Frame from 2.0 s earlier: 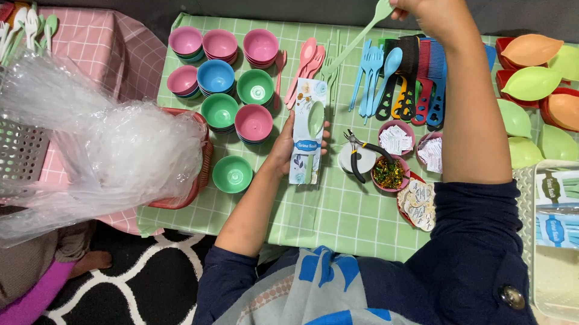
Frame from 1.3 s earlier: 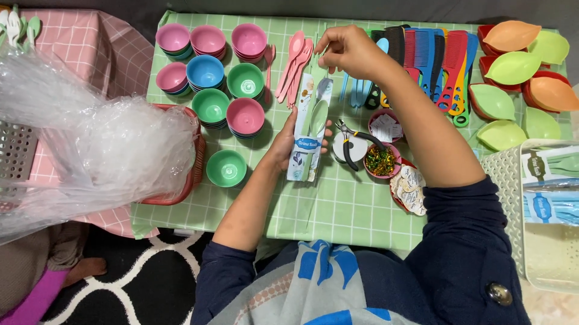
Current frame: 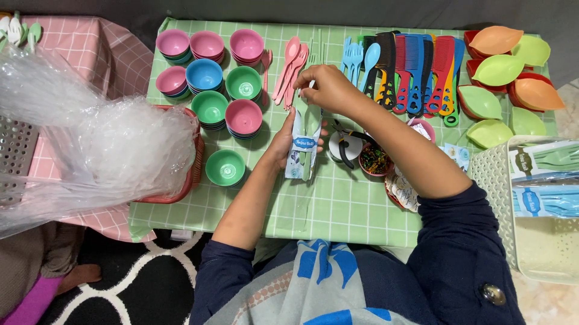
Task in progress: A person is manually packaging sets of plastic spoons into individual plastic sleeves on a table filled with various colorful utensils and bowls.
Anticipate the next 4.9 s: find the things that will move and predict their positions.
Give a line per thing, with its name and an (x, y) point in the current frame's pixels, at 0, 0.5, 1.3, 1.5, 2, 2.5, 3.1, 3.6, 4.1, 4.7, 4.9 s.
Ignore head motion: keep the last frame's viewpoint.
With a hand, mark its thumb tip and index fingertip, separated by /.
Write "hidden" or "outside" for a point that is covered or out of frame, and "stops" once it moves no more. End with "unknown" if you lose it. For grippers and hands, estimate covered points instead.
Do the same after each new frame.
clear sleeve with floral card and green spoon: (304, 137) (302, 137) (318, 118) (318, 118) (312, 112) (312, 110) (310, 107) (315, 107) (307, 113) (296, 109) (296, 107)
green plastic fork: (304, 134) (304, 134) (319, 115) (319, 115) (313, 115) (312, 112) (312, 109) (317, 110) (310, 116) (299, 113) (298, 112)
left hand: (296, 106)/(323, 124) (295, 106)/(321, 123) (316, 145)/(322, 121) (312, 146)/(316, 120) (307, 142)/(311, 118) (305, 141)/(306, 120) (304, 138)/(302, 109) (306, 143)/(307, 111) (305, 117)/(315, 116) (286, 105)/(308, 107) (285, 104)/(309, 108)
right hand: (303, 92)/(296, 89) (307, 102)/(302, 101) (332, 72)/(324, 77) (335, 73)/(327, 78) (327, 85)/(320, 85) (331, 77)/(320, 79) (330, 76)/(318, 78) (332, 76)/(322, 79) (321, 78)/(311, 83) (331, 37)/(328, 45) (327, 39)/(327, 36)

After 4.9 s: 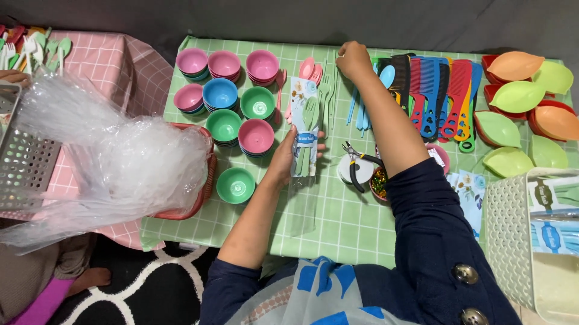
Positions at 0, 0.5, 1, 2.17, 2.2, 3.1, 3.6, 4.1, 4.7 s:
clear sleeve with floral card and green spoon: (305, 129) (303, 128) (301, 128) (303, 134) (303, 134) (304, 134) (318, 144) (319, 145) (323, 146)
green plastic fork: (308, 134) (306, 133) (304, 133) (307, 138) (306, 138) (307, 139) (319, 152) (320, 150) (325, 155)
pair of green chopsticks: (336, 88) (331, 83) (335, 96) hidden hidden hidden (338, 215) (333, 218) hidden
left hand: (294, 126)/(318, 130) (293, 124)/(315, 127) (291, 125)/(314, 129) (293, 130)/(317, 130) (293, 130)/(317, 130) (294, 131)/(315, 128) (301, 139)/(333, 152) (308, 142)/(334, 152) (307, 140)/(337, 154)
right hand: (339, 60)/(340, 57) (340, 69)/(340, 59) (339, 72)/(342, 65) (361, 104)/(354, 89) (360, 104)/(354, 89) (362, 105)/(367, 83) (378, 71)/(387, 64) (378, 59)/(379, 55) (344, 86)/(347, 64)

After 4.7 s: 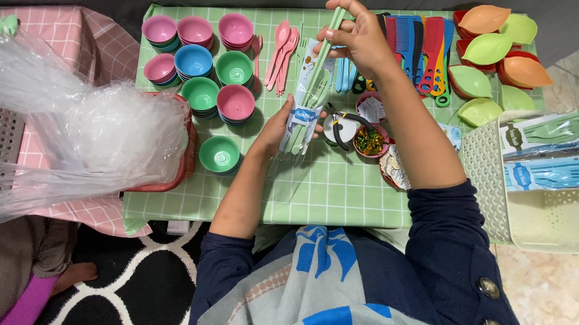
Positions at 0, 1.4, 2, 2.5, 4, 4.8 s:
clear sleeve with floral card and green spoon: (308, 102) (307, 109) (305, 109) (306, 110) (316, 132) (306, 127)
green plastic fork: (310, 111) (310, 117) (307, 118) (308, 119) (319, 145) hidden
pair of green chopsticks: (324, 54) (306, 93) (302, 102) (302, 104) (309, 131) hidden
left hand: (291, 96)/(322, 111) (308, 111)/(320, 109) (309, 111)/(317, 113) (310, 113)/(320, 113) (327, 138)/(343, 120) (307, 127)/(314, 87)
right hand: (324, 32)/(326, 8) (312, 58)/(307, 50) (313, 78)/(307, 52) (316, 87)/(309, 56) (328, 82)/(326, 78) (312, 111)/(314, 111)

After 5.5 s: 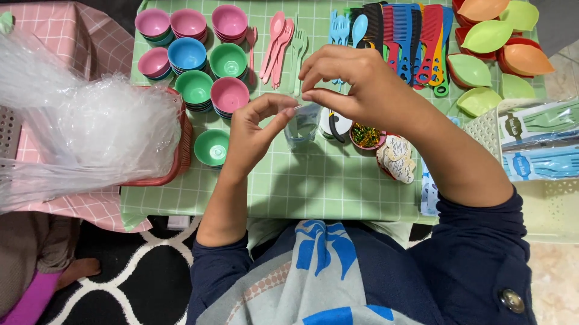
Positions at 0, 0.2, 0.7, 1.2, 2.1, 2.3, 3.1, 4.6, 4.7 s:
clear sleeve with floral card and green spoon: (301, 122) (296, 124) (302, 137) (303, 125) (300, 121) (299, 119) (302, 121) hidden (563, 169)
left hand: (293, 111)/(295, 107) (282, 102)/(290, 101) (284, 123)/(282, 106) (284, 118)/(295, 107) (282, 107)/(287, 111) (279, 108)/(289, 106) (285, 110)/(294, 113) (305, 107)/(317, 101) (306, 108)/(313, 104)
right hand: (303, 95)/(309, 96) (310, 121)/(301, 56) (319, 124)/(308, 90) (321, 103)/(327, 75) (315, 103)/(312, 109) (309, 100)/(309, 100) (310, 109)/(307, 106) unknown

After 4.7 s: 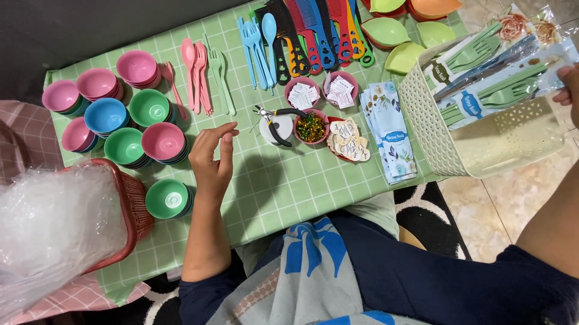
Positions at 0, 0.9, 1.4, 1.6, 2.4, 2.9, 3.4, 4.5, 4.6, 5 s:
clear sleeve with floral card and green spoon: (498, 95) (499, 91) (504, 84) (477, 100) stops
green plastic fork: (496, 99) hidden hidden hidden (473, 104) stops
pair of green chopsticks: (495, 91) hidden hidden hidden (472, 93) stops
blue floral card: (390, 132) (390, 132) (390, 132) (390, 132) (388, 128) (381, 122) (271, 150) (264, 143) (266, 145) (281, 150)
left hand: (228, 135)/(235, 128) (230, 133)/(237, 127) (226, 135)/(233, 128) (222, 134)/(230, 129) (222, 133)/(230, 124) (234, 137)/(242, 127) (271, 166)/(273, 164) (266, 176)/(264, 180) (271, 180)/(265, 186) (272, 185)/(267, 190)
right hand: (563, 68)/(563, 72) (463, 123)/(453, 108) (467, 122)/(454, 106) (454, 119)/(465, 93) (379, 142)/(401, 121) (372, 144)/(399, 116) (279, 183)/(288, 134) (283, 171)/(293, 174) (284, 173)/(293, 178) (292, 164)/(294, 152)

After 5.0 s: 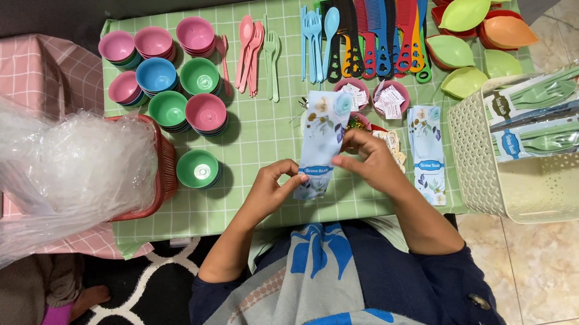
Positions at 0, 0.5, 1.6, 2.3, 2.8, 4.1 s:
blue floral card: (322, 144) (313, 168) (322, 150) (322, 151) (323, 151) (347, 124)
clear empty plastic sleeve: hidden hidden (17, 239) outside outside (252, 164)
left hand: (308, 177)/(301, 182) (290, 186)/(286, 190) (13, 251)/outside outside outside (198, 132)/(247, 115)
right hand: (332, 162)/(337, 150) (342, 144)/(340, 139) (356, 139)/(351, 129) (355, 140)/(350, 129) (357, 143)/(352, 131) (391, 124)/(394, 111)

